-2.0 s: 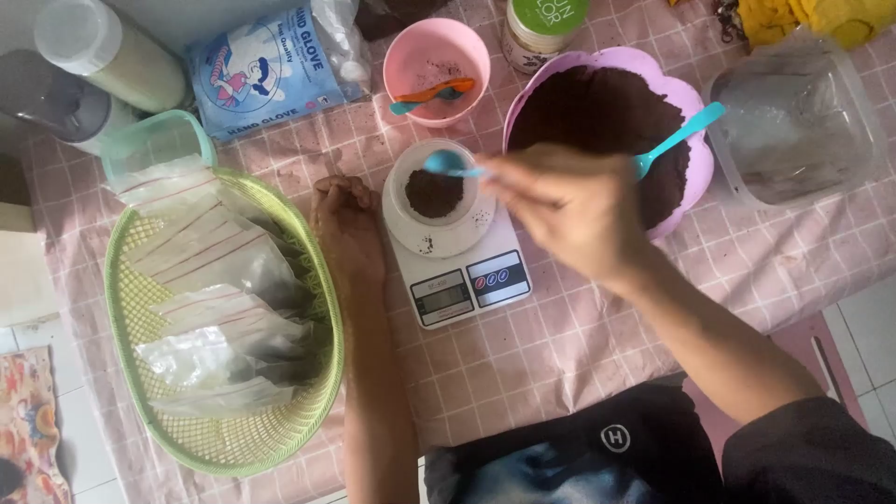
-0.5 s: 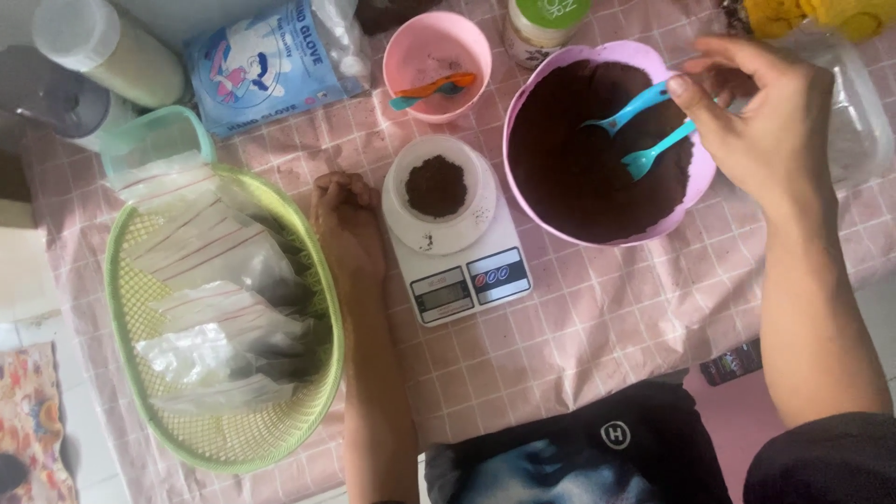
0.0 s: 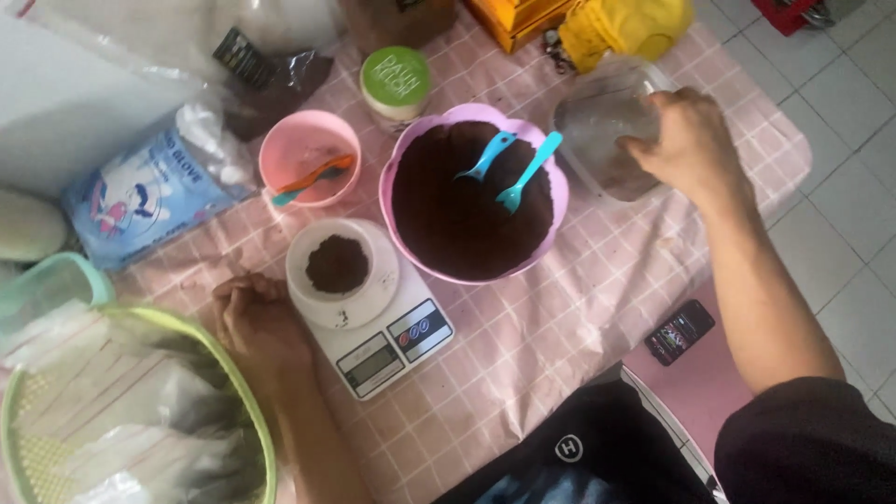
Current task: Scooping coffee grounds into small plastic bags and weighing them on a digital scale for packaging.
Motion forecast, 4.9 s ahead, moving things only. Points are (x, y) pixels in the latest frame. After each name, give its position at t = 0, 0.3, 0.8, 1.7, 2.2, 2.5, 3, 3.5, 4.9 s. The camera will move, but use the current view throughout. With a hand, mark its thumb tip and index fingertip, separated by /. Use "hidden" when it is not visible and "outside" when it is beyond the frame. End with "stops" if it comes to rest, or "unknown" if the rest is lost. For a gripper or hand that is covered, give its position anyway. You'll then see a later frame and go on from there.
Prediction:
small clear plastic zip bag: hidden hidden (594, 133) (635, 97) (471, 209) (426, 236) (463, 280) (444, 235) (497, 174)
left hand: (245, 287)/(248, 291) (255, 299)/(253, 295) (287, 310)/(278, 301) (561, 224)/(553, 195) (427, 200)/(414, 175) (432, 236)/(392, 214) (401, 251)/(408, 273) (408, 193)/(419, 194) (422, 168)/(450, 174)
right hand: (617, 147)/(644, 100) (607, 130)/(637, 108) (602, 136)/(638, 111) (663, 110)/(664, 105) (524, 195)/(521, 190) (463, 218)/(463, 148) (471, 240)/(467, 237) (462, 180)/(454, 179) (530, 138)/(535, 126)

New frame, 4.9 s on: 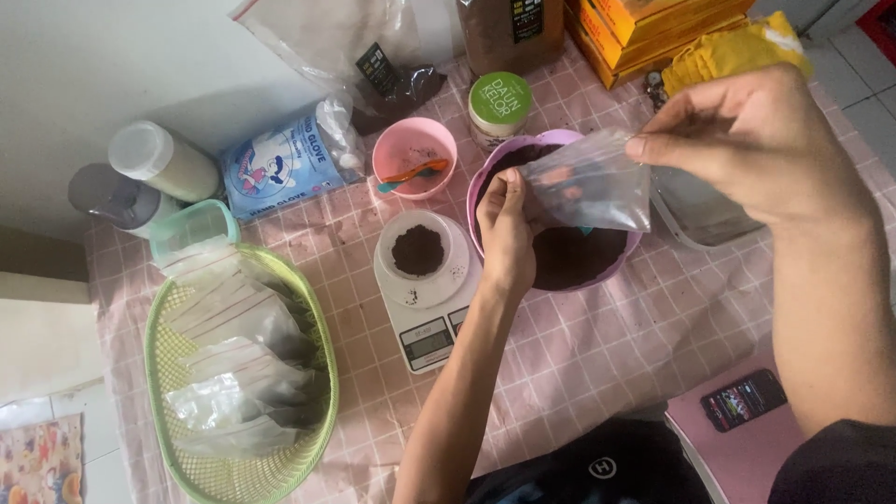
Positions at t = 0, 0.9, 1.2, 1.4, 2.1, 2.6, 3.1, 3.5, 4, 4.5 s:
turquoise plastic spoon: (616, 196) (616, 196) (616, 196) (593, 203) (599, 194) (488, 219) (427, 257) (428, 265) (420, 265) (373, 297)
small clear plastic zip bag: (585, 185) (508, 279) (356, 308) (340, 325) (323, 325) (315, 284) (341, 280) (357, 285) (375, 282) (383, 282)
left hand: (513, 170)/(537, 179) (474, 213)/(478, 179) (411, 304)/(343, 262) (389, 332)/(330, 284) (366, 330)/(318, 288) (355, 273)/(301, 250) (381, 273)/(332, 244) (393, 279)/(343, 245) (406, 279)/(348, 245) (418, 291)/(365, 253)
right hand: (627, 154)/(635, 144) (551, 339)/(549, 301) (632, 184)/(653, 154) (620, 180)/(626, 174) (631, 168)/(629, 181) (523, 212)/(522, 208) (449, 259)/(439, 256) (453, 266)/(445, 256) (459, 266)/(449, 256) (398, 300)/(387, 290)

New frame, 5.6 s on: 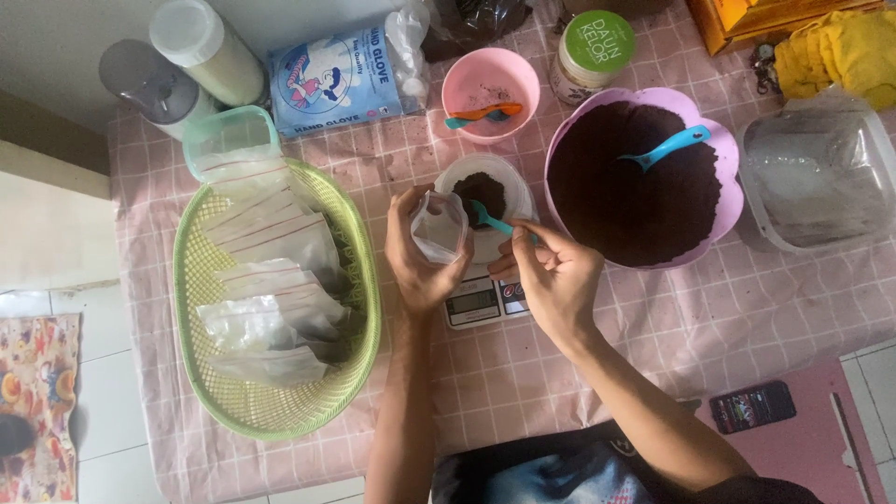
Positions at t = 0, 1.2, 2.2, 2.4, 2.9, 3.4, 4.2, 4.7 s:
turquoise plastic spoon: (501, 227) (494, 224) (515, 212) (493, 194) (507, 189) (507, 228) (509, 217) (513, 208)
small clear plastic zip bag: (438, 227) (443, 227) (422, 221) (421, 221) (423, 222) (425, 223) stops
left hand: (469, 228)/(423, 184) (474, 236)/(428, 185) (449, 217)/(410, 186) (449, 214)/(408, 185) (448, 214)/(412, 186) (451, 214)/(416, 185) (454, 218)/(421, 187) (459, 220)/(421, 186)
right hand: (517, 235)/(506, 221) (514, 234)/(501, 219) (537, 222)/(528, 221) (516, 207)/(508, 206) (527, 205)/(525, 205) (527, 243)/(526, 243) (520, 216)/(510, 221) (529, 208)/(518, 203)

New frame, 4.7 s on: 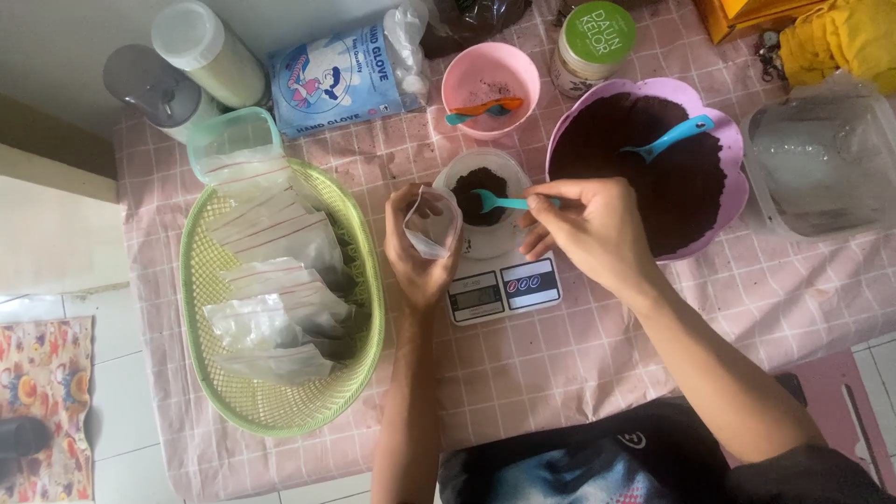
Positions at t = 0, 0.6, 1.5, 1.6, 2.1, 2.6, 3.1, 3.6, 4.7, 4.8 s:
turquoise plastic spoon: (514, 203) (517, 211) (525, 207) (516, 197) (498, 215) (519, 211) (500, 237) (474, 235) (503, 190) (515, 178)
small clear plastic zip bag: (433, 223) (442, 223) (436, 222) (436, 222) (438, 224) (445, 224) (451, 224) (445, 222) (428, 216) (427, 215)
left hand: (460, 216)/(422, 184) (474, 222)/(431, 179) (465, 223)/(420, 182) (466, 224)/(423, 183) (465, 221)/(428, 186) (469, 229)/(428, 185) (478, 236)/(434, 186) (472, 220)/(428, 182) (443, 218)/(412, 182) (442, 215)/(414, 182)
right hand: (530, 203)/(519, 198) (539, 215)/(527, 207) (536, 222)/(526, 207) (529, 221)/(521, 208) (510, 228)/(504, 212) (536, 223)/(527, 206) (518, 247)/(507, 229) (511, 254)/(499, 244) (521, 207)/(510, 202) (527, 191)/(516, 186)

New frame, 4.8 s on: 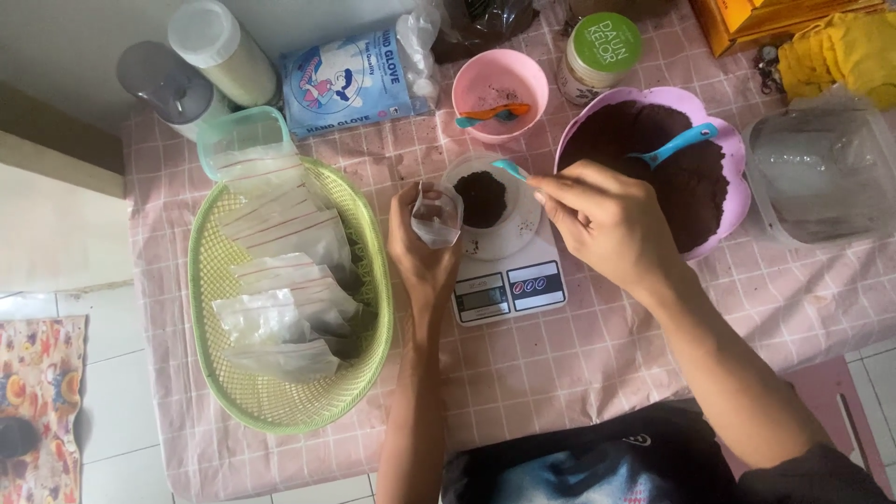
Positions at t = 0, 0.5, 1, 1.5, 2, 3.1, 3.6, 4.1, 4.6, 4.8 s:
turquoise plastic spoon: (526, 178) (512, 220) (537, 202) (474, 247) (532, 202) (513, 229) (498, 222) (512, 212) (489, 224) (464, 235)
small clear plastic zip bag: (437, 214) (438, 215) (446, 221) (454, 227) (443, 216) (442, 220) (433, 220) (438, 219) stops
left hand: (451, 215)/(426, 182) (452, 211)/(430, 182) (470, 221)/(429, 182) (488, 232)/(436, 187) (466, 221)/(426, 184) (457, 212)/(434, 185) (451, 211)/(428, 187) (462, 211)/(430, 184) (466, 219)/(427, 187) (468, 223)/(427, 187)
right hand: (538, 191)/(527, 186) (530, 231)/(518, 218) (558, 210)/(550, 194) (485, 256)/(470, 243) (548, 216)/(542, 197) (524, 240)/(512, 233) (518, 236)/(511, 219) (532, 229)/(527, 214) (519, 239)/(506, 222) (490, 247)/(473, 231)

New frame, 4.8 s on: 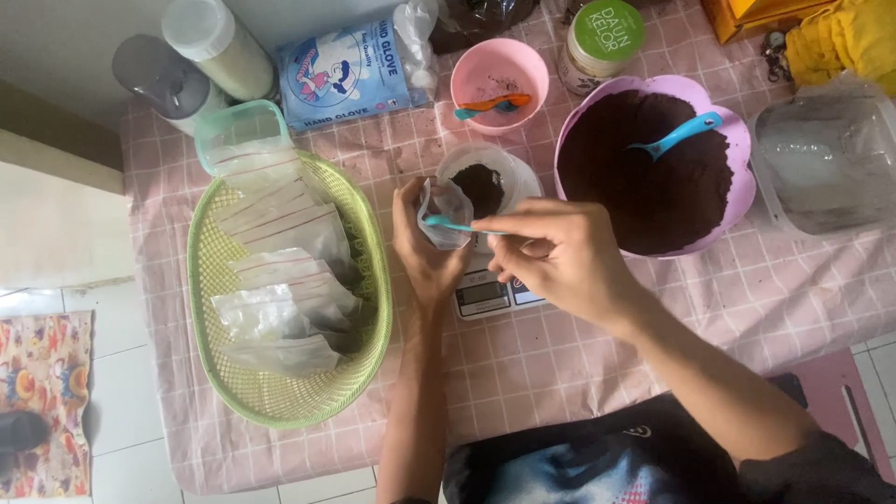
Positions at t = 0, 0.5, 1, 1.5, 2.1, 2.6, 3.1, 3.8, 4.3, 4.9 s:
turquoise plastic spoon: (462, 228) (524, 165) (490, 206) (510, 167) (504, 218) (500, 219) (523, 213) (499, 226) (457, 222) (495, 197)
left hand: (467, 216)/(425, 180) (452, 206)/(421, 181) (447, 204)/(427, 183) (446, 209)/(431, 184) (453, 204)/(441, 186) (452, 201)/(440, 188) (452, 202)/(434, 188) (474, 226)/(440, 182) (480, 222)/(442, 180) (453, 210)/(439, 180)
right hand: (488, 240)/(471, 224) (548, 173)/(534, 162) (513, 204)/(493, 208) (530, 179)/(519, 177) (523, 226)/(509, 215) (519, 233)/(513, 220) (549, 234)/(542, 218) (530, 239)/(517, 225) (475, 230)/(459, 225) (513, 200)/(499, 202)

